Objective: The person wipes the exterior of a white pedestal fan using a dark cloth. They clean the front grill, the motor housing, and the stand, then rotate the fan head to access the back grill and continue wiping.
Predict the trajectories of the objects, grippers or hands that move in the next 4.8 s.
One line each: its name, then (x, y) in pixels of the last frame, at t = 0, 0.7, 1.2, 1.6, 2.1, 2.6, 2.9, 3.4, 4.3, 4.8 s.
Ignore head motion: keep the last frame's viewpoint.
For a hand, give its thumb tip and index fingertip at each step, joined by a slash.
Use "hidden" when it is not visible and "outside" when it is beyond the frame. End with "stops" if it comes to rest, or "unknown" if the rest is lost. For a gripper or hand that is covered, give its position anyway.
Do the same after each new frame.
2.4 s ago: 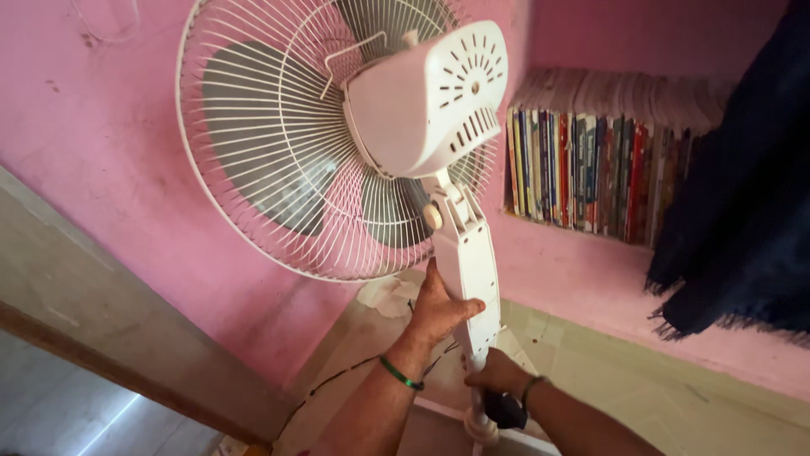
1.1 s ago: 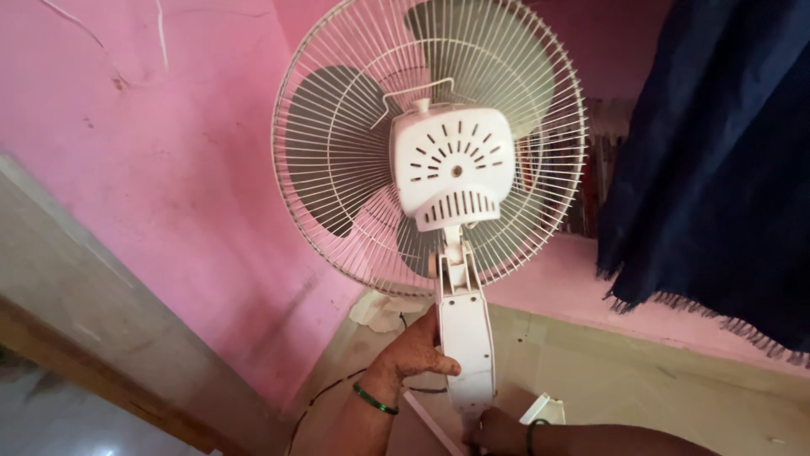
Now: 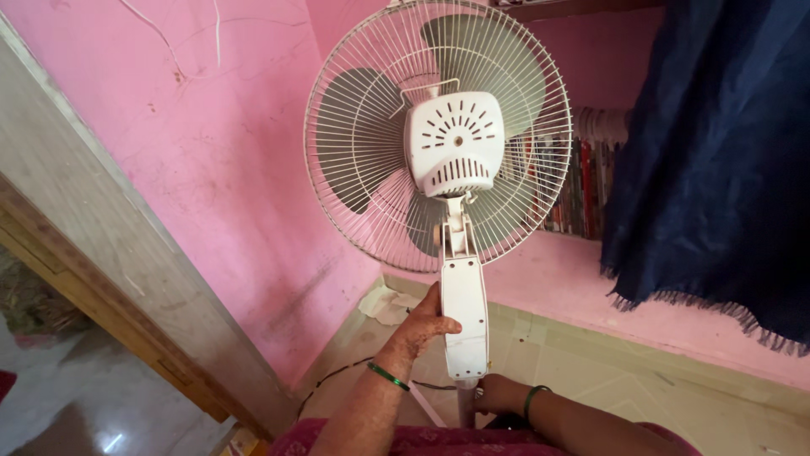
white pedestal fan: (454, 160) (457, 165) (465, 166) (457, 171) (460, 172) (469, 181) stops
dark cloth: (506, 423) (526, 425) (529, 393) (540, 388) (506, 293) (504, 301) (506, 304) (504, 297) stops
left hand: (456, 328)/(460, 278) (461, 329)/(459, 286) (436, 235)/(429, 232) (455, 212)/(455, 218) (459, 220)/(452, 213) (463, 230)/(458, 222) stops
right hand: (469, 409)/(470, 402) (509, 402)/(511, 385) (506, 353)/(510, 344) (505, 348)/(508, 338) (499, 239)/(497, 218) (485, 232)/(487, 217) (483, 229)/(495, 219) (484, 218)/(485, 198) stops

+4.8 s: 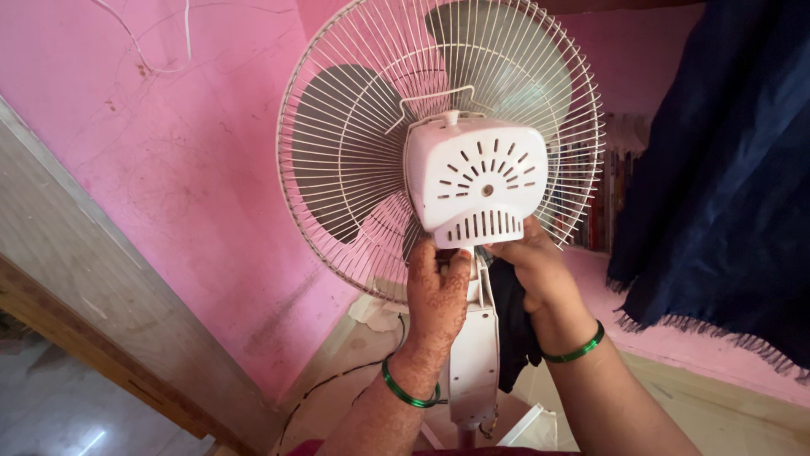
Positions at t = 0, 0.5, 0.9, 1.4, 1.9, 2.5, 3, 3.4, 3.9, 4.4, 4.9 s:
white pedestal fan: (476, 196) (477, 193) (464, 180) (494, 189) (474, 175) (471, 203) (475, 213) (471, 214) (470, 222) (472, 220) (464, 220)
dark cloth: (513, 329) (518, 335) (575, 394) (592, 389) (592, 388) (598, 395) (604, 404) (587, 405) (588, 402) (583, 384) (579, 392)
left hand: (464, 255)/(455, 243) (468, 253)/(458, 252) (464, 252)/(450, 245) (417, 125)/(405, 126) (585, 93)/(549, 71) (598, 135)/(538, 163) (609, 168)/(529, 199) (631, 233)/(545, 253) (613, 275)/(552, 263) (611, 264)/(550, 248) (581, 248)/(564, 245)
right hand: (488, 243)/(488, 212) (505, 239)/(501, 228) (540, 301)/(556, 293) (578, 314)/(595, 303) (572, 329)/(587, 331) (574, 342)/(594, 353) (577, 357)/(602, 365) (575, 357)/(596, 362) (572, 357)/(594, 358) (558, 339)/(570, 335) (558, 329)/(568, 333)

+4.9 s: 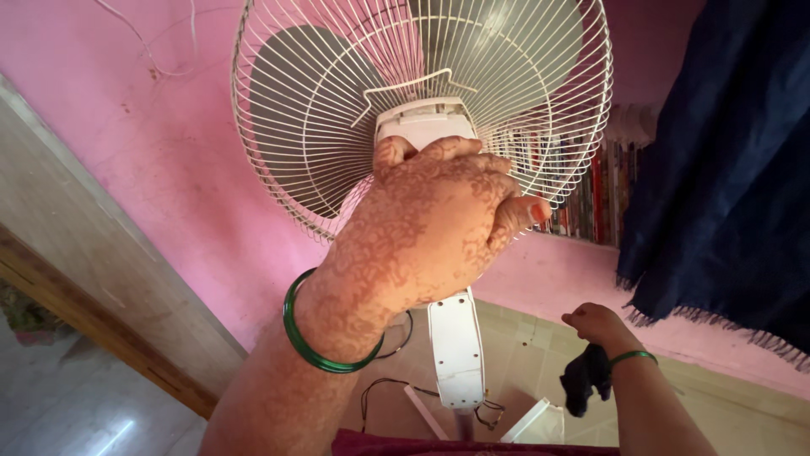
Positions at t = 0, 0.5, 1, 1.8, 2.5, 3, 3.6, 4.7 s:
dark cloth: (583, 379) (579, 378) (583, 375) (597, 408) (599, 393) (614, 242) (483, 18) (520, 116)
left hand: (528, 220)/(522, 220) (533, 225)/(530, 158) (500, 201)/(479, 185) (445, 189)/(464, 151) (453, 205)/(445, 174) (456, 196)/(449, 177) (452, 204)/(449, 184) (457, 203)/(457, 181)
right hand: (562, 316)/(573, 320) (565, 315)/(575, 321) (573, 318)/(591, 321) (604, 373)/(615, 370) (589, 352)/(592, 351) (655, 211)/(687, 171) (477, 78)/(431, 34) (523, 134)/(486, 98)

